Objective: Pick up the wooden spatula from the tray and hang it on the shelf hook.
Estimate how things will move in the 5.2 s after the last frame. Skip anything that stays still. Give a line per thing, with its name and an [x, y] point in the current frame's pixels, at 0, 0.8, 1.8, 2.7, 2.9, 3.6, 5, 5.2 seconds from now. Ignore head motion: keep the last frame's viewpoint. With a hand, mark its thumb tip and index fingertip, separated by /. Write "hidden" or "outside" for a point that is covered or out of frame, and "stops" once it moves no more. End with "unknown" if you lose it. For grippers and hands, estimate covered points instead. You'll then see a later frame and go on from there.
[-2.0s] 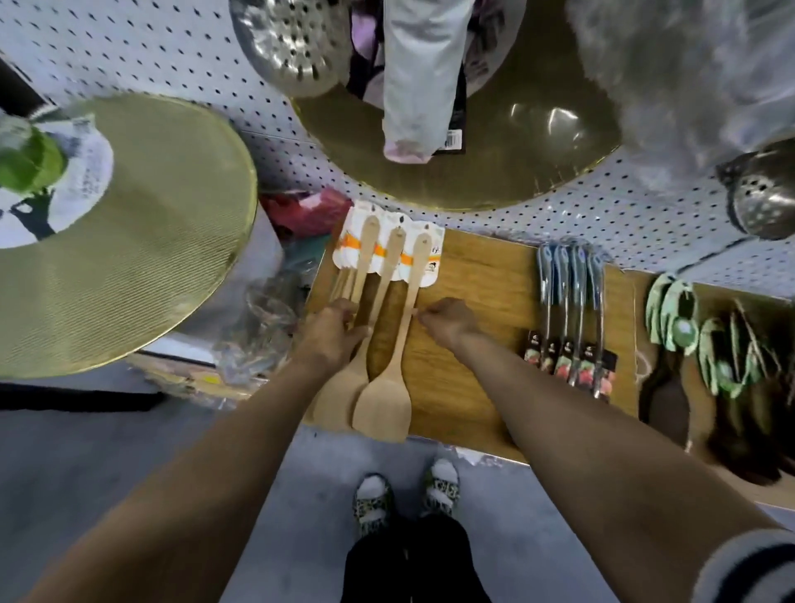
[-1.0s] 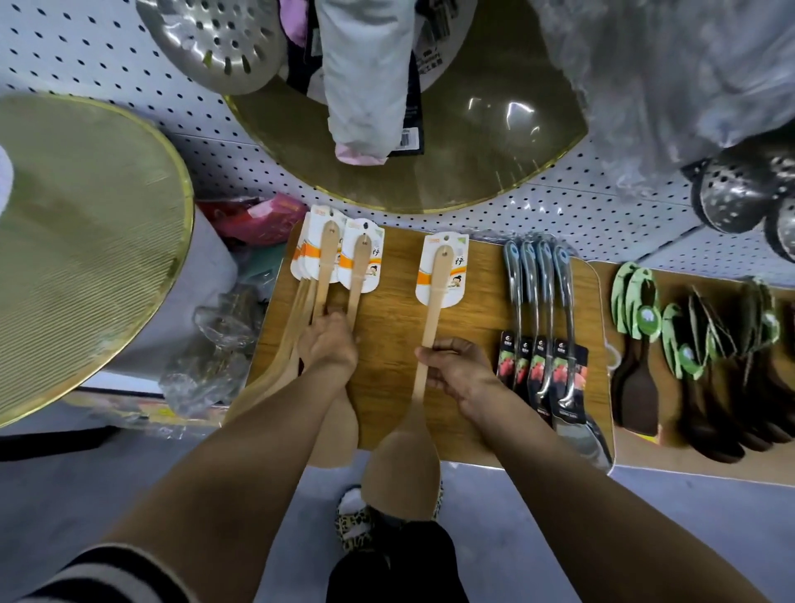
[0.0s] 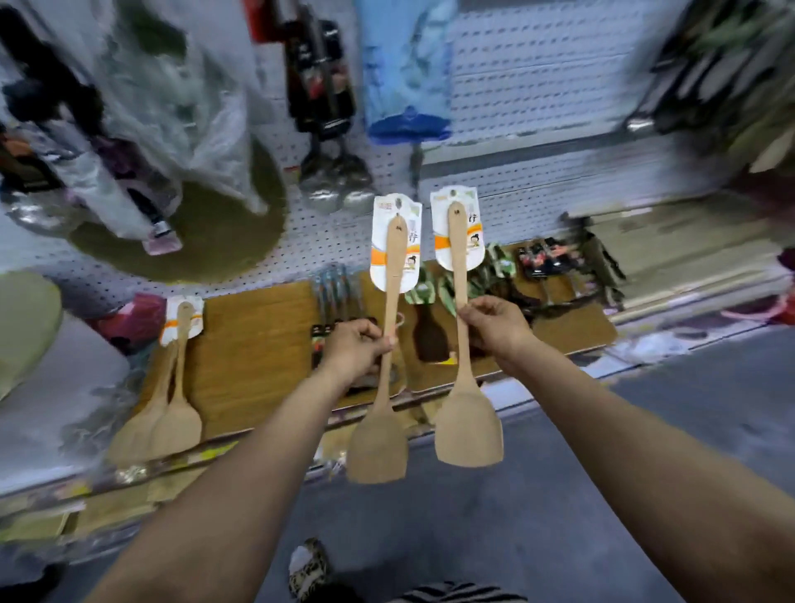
wooden spatula with white card: [463, 329] outside outside outside outside hidden hidden hidden
wooden spatula with white card: [388, 342] outside outside outside outside outside outside outside
left hand: [394, 341]/[381, 343] outside/[791, 192] outside outside outside outside outside outside
right hand: [456, 309]/[462, 315] outside outside outside outside outside outside outside

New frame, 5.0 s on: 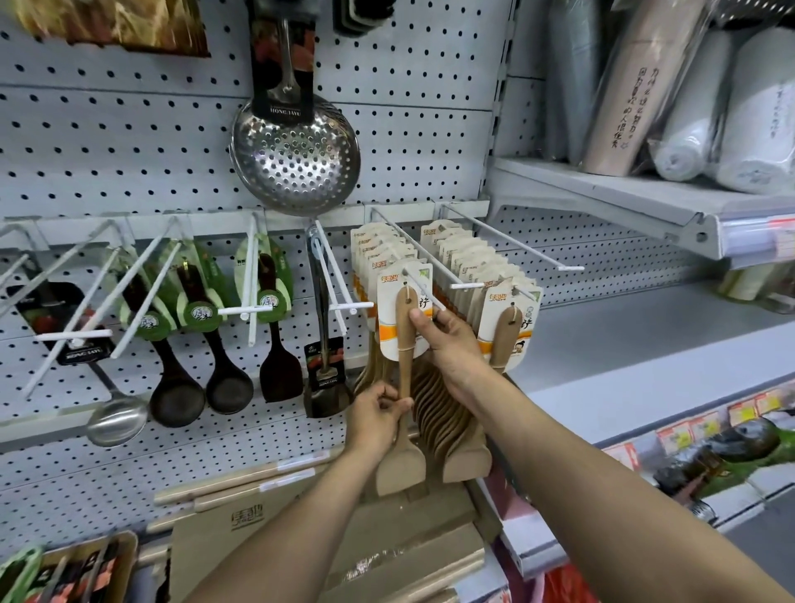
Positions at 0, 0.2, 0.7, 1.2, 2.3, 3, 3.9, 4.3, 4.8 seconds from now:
left hand: [410, 402]/[402, 407] [408, 408]/[400, 407] [274, 507]/[249, 442] unknown
right hand: [409, 311]/[406, 315] [408, 317]/[403, 326] [369, 453]/[386, 388] unknown

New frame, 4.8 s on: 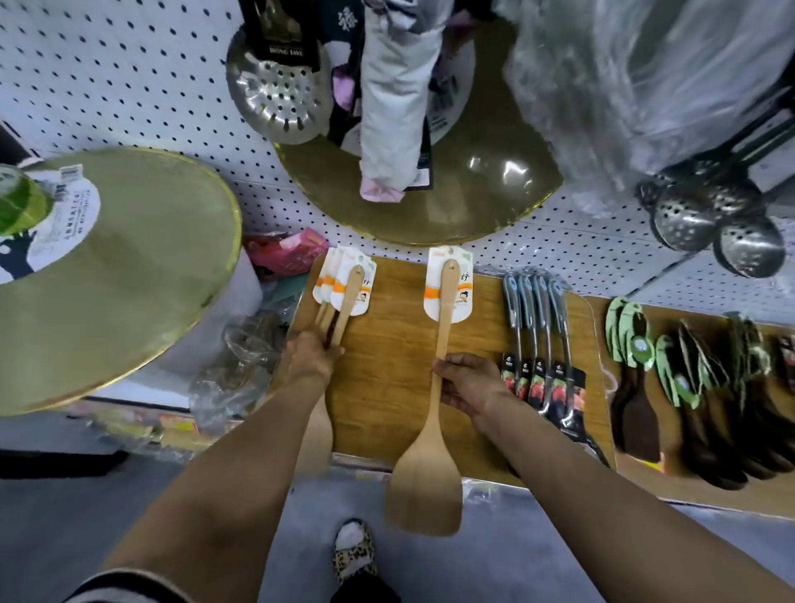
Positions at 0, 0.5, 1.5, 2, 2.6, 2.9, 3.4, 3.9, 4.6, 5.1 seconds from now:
wooden spatula with white card: [436, 388] [449, 391] outside outside outside outside outside outside outside outside
wooden spatula with white card: [332, 354] [338, 358] outside outside outside outside outside outside outside outside
left hand: [342, 345]/[327, 340] [352, 355]/[338, 352] outside outside outside outside outside outside outside outside
right hand: [433, 365]/[434, 363] [448, 377]/[451, 374] outside outside outside outside outside outside outside outside

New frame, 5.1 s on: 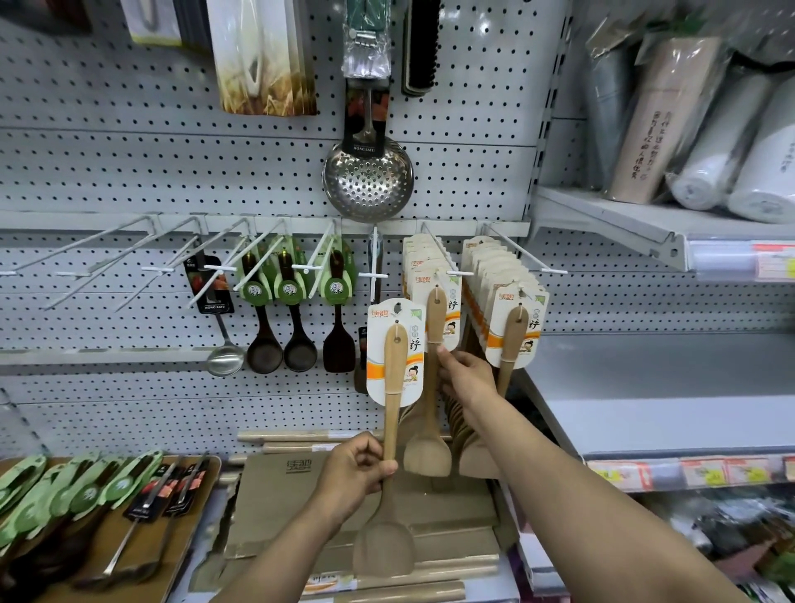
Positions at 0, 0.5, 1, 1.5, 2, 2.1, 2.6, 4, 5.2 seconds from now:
wooden spatula with white card: [390, 438] [430, 427] [435, 407] [431, 375] [428, 369] [429, 368] [412, 376] hidden hidden
left hand: [397, 467]/[384, 465] [435, 456]/[423, 450] [439, 435]/[430, 431] [436, 404]/[426, 403] [434, 400]/[424, 397] [434, 400]/[425, 397] [374, 423]/[363, 386] unknown
right hand: [439, 343]/[437, 352] [444, 338]/[446, 341] [447, 326]/[446, 329] [440, 309]/[439, 308] [438, 311]/[437, 309] [436, 310]/[436, 311] [418, 393]/[433, 377] outside outside

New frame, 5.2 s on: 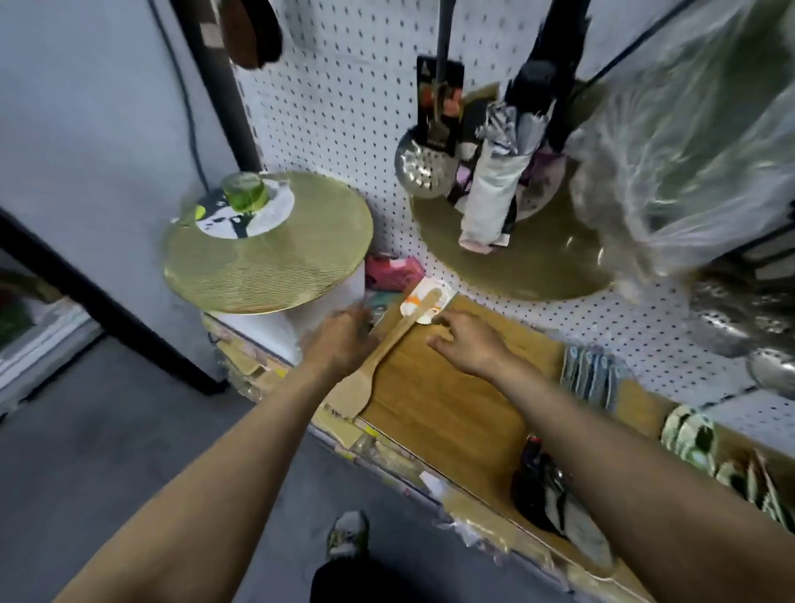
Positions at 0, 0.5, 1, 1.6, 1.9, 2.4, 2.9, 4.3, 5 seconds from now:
wooden spatula with white card: [379, 352] [385, 352] [402, 357] [410, 382] [465, 447] outside hidden hidden hidden
wooden spatula with white card: hidden [387, 342] [384, 348] [381, 370] [418, 410] outside hidden hidden hidden
left hand: [378, 335]/[366, 327] [371, 333]/[364, 341] [388, 340]/[383, 336] [386, 366]/[383, 366] [420, 421]/[410, 413] outside unknown
right hand: [424, 337]/[430, 327] [395, 329]/[399, 347] [409, 346]/[413, 351] [422, 369]/[427, 371] [476, 427]/[483, 434] outside unknown

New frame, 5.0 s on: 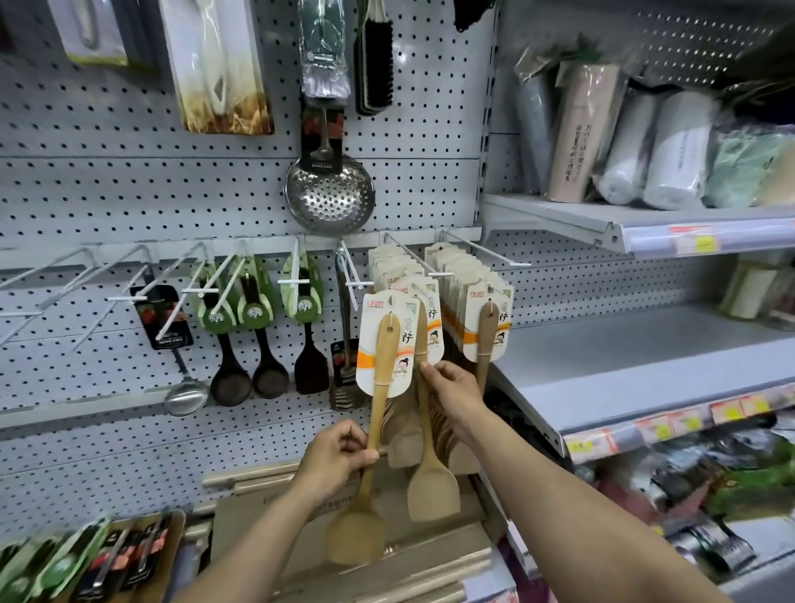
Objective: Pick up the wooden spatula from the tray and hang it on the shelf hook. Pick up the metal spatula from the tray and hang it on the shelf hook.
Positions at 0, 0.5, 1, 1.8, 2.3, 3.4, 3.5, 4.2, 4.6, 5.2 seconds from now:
wooden spatula with white card: [374, 429] [412, 415] [421, 412] [417, 387] [418, 386] [404, 392] [404, 392] hidden hidden hidden
left hand: [376, 456]/[365, 451] [414, 447]/[405, 441] [424, 439]/[416, 433] [421, 417]/[412, 414] [422, 412]/[415, 404] outside outside unknown
right hand: [420, 363]/[416, 376] [426, 333]/[423, 344] [430, 330]/[430, 342] [421, 328]/[419, 322] [419, 330]/[420, 331] outside outside outside outside outside

